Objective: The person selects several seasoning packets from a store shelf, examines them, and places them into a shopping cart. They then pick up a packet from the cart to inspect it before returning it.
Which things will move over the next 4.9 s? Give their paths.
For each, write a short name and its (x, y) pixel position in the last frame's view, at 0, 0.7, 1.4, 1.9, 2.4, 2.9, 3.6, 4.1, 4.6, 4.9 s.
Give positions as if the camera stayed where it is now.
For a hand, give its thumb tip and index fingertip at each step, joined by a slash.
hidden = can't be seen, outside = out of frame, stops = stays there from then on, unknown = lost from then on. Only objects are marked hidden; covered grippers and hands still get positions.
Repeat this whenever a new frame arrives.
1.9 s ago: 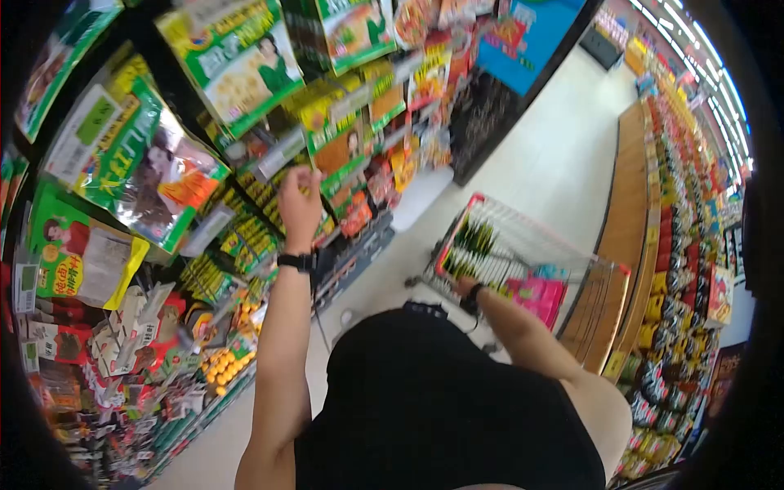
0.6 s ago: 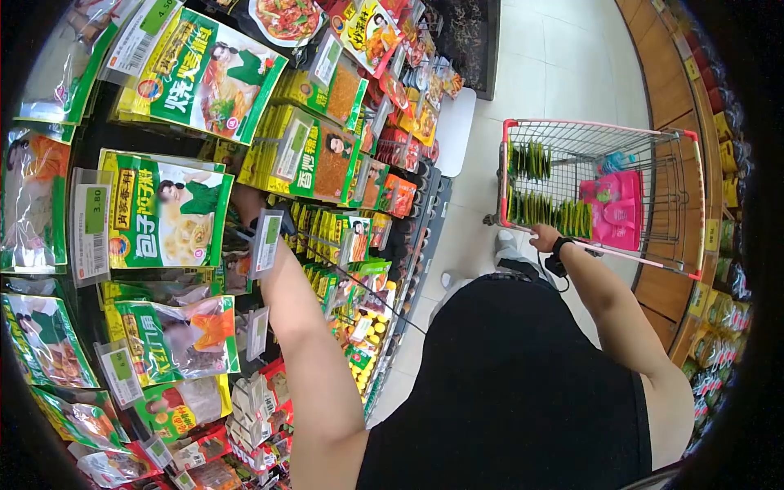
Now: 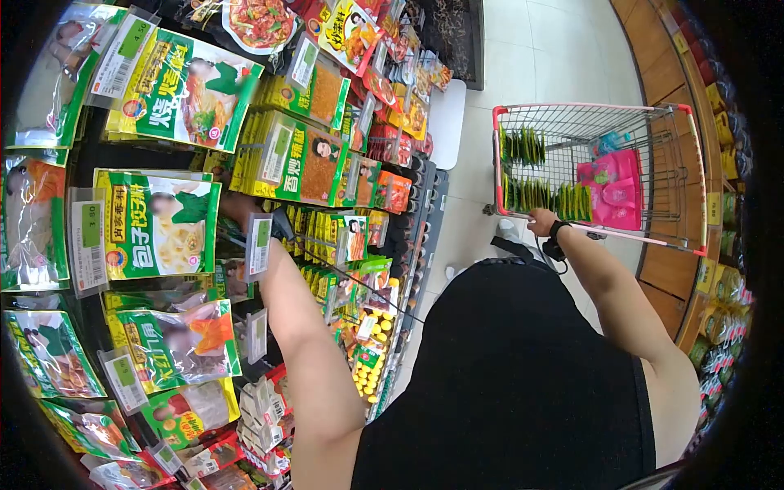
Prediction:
green and yellow chili seasoning packet: (306, 163) (306, 163) (306, 163) (312, 159) (313, 165) (351, 171) (426, 167) (438, 208) (382, 225) (392, 218)
left hand: (225, 171)/(221, 165) (225, 171)/(225, 163) (235, 190)/(231, 181) (294, 197)/(292, 206) (294, 203)/(296, 206) (327, 208)/(325, 214) (438, 224)/(429, 217) (415, 264)/(405, 251) (392, 274)/(379, 266) (403, 286)/(373, 269)
right hand: (529, 227)/(531, 221) (528, 224)/(531, 221) (528, 222)/(531, 220) (525, 224)/(529, 221) (527, 226)/(531, 222) (525, 225)/(531, 221) (444, 216)/(431, 187) (446, 216)/(437, 204) (401, 269)/(392, 239) (402, 249)/(400, 245)

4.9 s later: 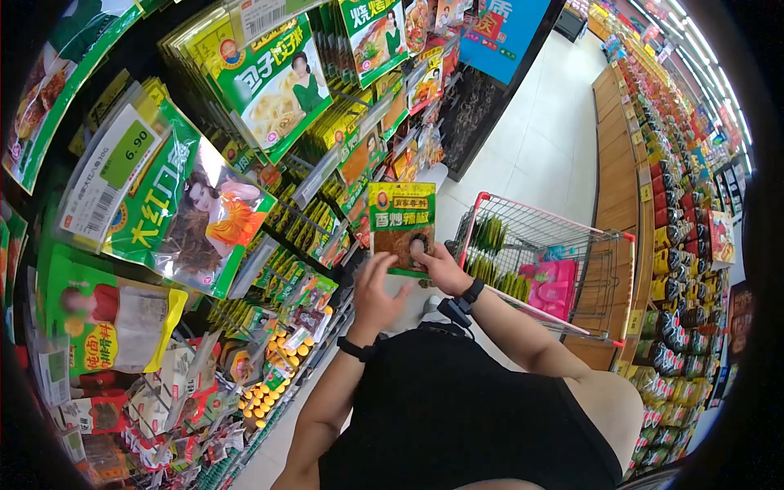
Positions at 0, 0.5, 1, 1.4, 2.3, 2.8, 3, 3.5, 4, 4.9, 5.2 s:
green and yellow chili seasoning packet: (402, 228) (395, 240) (495, 241) (558, 224) (515, 232) (506, 228) (506, 228) (506, 228) (506, 228) hidden hidden
wire shopping cart with red trim: (545, 266) (545, 266) (545, 266) (545, 266) (545, 266) (545, 266) (545, 266) (544, 259) (538, 251) (526, 245) (536, 255)
left hand: (407, 281)/(389, 256) (396, 271)/(386, 267) (455, 274)/(457, 262) (488, 293)/(485, 277) (486, 302)/(479, 295) (478, 300)/(471, 293) (477, 299)/(469, 291) (460, 300)/(454, 290) (435, 310)/(427, 300) (360, 174)/(348, 184) (379, 180)/(372, 190)
right hand: (412, 252)/(407, 250) (415, 257)/(415, 249) (480, 243)/(464, 248) (542, 241)/(537, 240) (508, 245)/(510, 249) (506, 246)/(505, 246) (504, 267)/(501, 268) (487, 295)/(483, 289) (473, 275)/(471, 271) (472, 279)/(469, 278) (469, 270)/(472, 272)

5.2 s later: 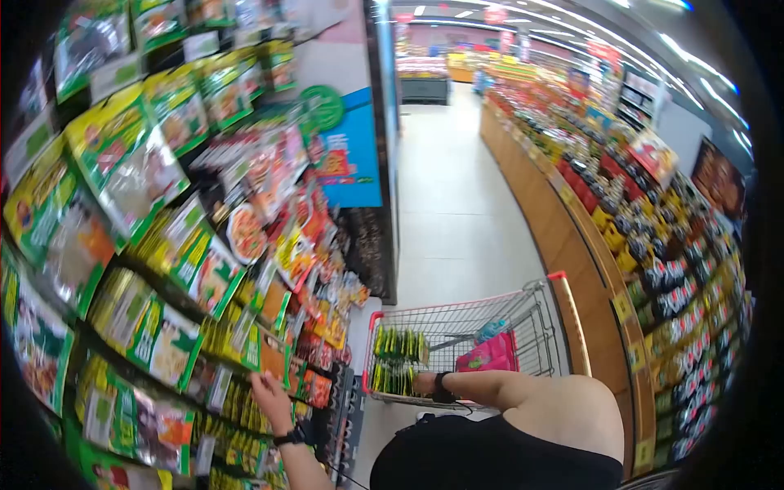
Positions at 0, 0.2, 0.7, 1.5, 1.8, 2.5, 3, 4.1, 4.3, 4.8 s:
green and yellow chili seasoning packet: (262, 350) (279, 345) (369, 375) (369, 383) (369, 383) (369, 386) (394, 331) (450, 120) (440, 108) hidden
wire shopping cart with red trim: (468, 345) (475, 343) (454, 356) stops
left hand: (269, 372)/(270, 380) (285, 373)/(285, 375) (369, 407)/(365, 402) (135, 403)/(110, 404) unknown
right hand: (413, 391)/(418, 391) (391, 389)/(394, 388) (376, 356)/(361, 376) (373, 379)/(369, 383) (372, 379)/(367, 382) (373, 380)/(367, 383) (401, 315)/(396, 318) (477, 79)/(471, 78) (471, 62)/(462, 53) unknown

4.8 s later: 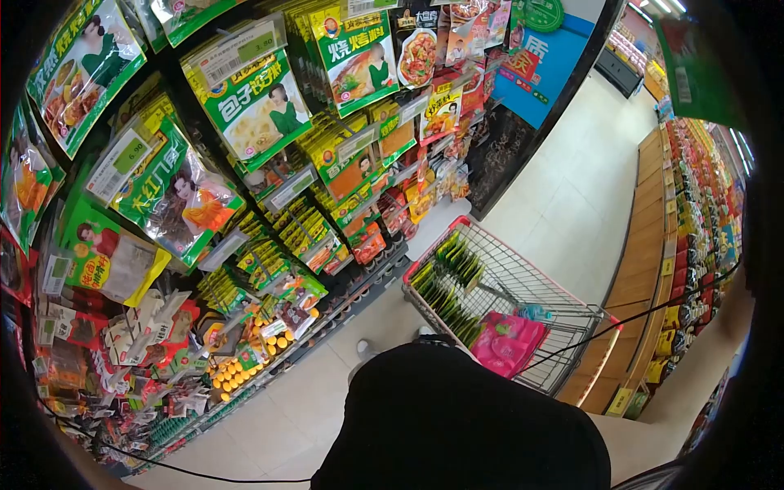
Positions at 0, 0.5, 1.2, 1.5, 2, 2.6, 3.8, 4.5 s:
green and yellow chili seasoning packet: hidden hidden (516, 260) (424, 293) (379, 310) (370, 287) (333, 317) (396, 310)

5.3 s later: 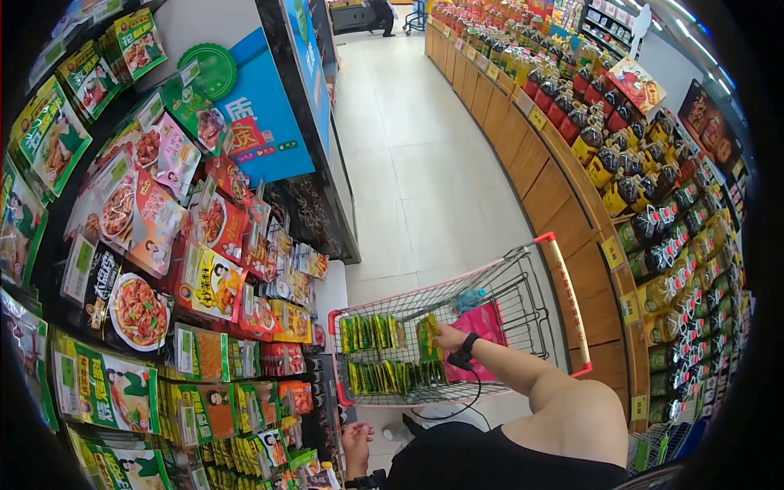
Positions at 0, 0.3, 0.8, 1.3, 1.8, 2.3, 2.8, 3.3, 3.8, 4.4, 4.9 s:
green and yellow chili seasoning packet: (428, 337) (425, 337) (408, 332) (405, 328) (397, 332) (405, 343) hidden hidden hidden hidden hidden
green and yellow chili seasoning packet: (206, 412) (206, 412) (206, 412) (206, 412) (206, 412) (206, 412) (206, 412) (206, 412) (214, 410) (232, 430) (322, 429)
left hand: (366, 427)/(364, 424) (372, 430)/(371, 427) (377, 468)/(377, 467) (393, 453)/(394, 454) (389, 466)/(387, 462) (366, 463)/(372, 461) (373, 482)/(377, 481) outside (378, 489)/outside (370, 481)/(371, 481) (339, 462)/(347, 456)
right hand: (431, 341)/(424, 336) (429, 337)/(433, 336) (409, 332)/(415, 329) (402, 330)/(407, 329) (405, 344)/(405, 337) (412, 360)/(412, 361) (322, 391)/(319, 393) (236, 430)/(235, 420) (229, 412)/(232, 415) (259, 423)/(259, 428) (342, 438)/(337, 427)

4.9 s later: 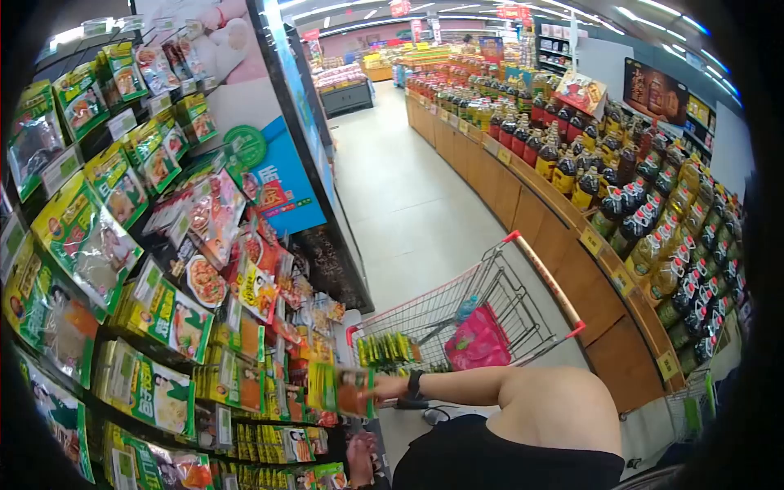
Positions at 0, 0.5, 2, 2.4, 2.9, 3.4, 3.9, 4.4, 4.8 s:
green and yellow chili seasoning packet: (339, 390) (338, 406) (334, 414) (356, 399) (413, 339) (438, 339) (416, 338) stops
left hand: (358, 439)/(366, 436) (354, 417)/(346, 416) (351, 434)/(341, 429) (360, 431)/(356, 429) (386, 415)/(377, 407) (377, 419)/(371, 417) (386, 432)/(381, 432) (399, 434)/(394, 435) (360, 419)/(356, 418)
right hand: (358, 398)/(353, 394) (370, 411)/(368, 401) (354, 413)/(352, 414) (358, 374)/(362, 397) (428, 343)/(425, 344) (441, 342)/(441, 340) (417, 341)/(424, 342) (417, 349)/(422, 344) (428, 359)/(426, 362)

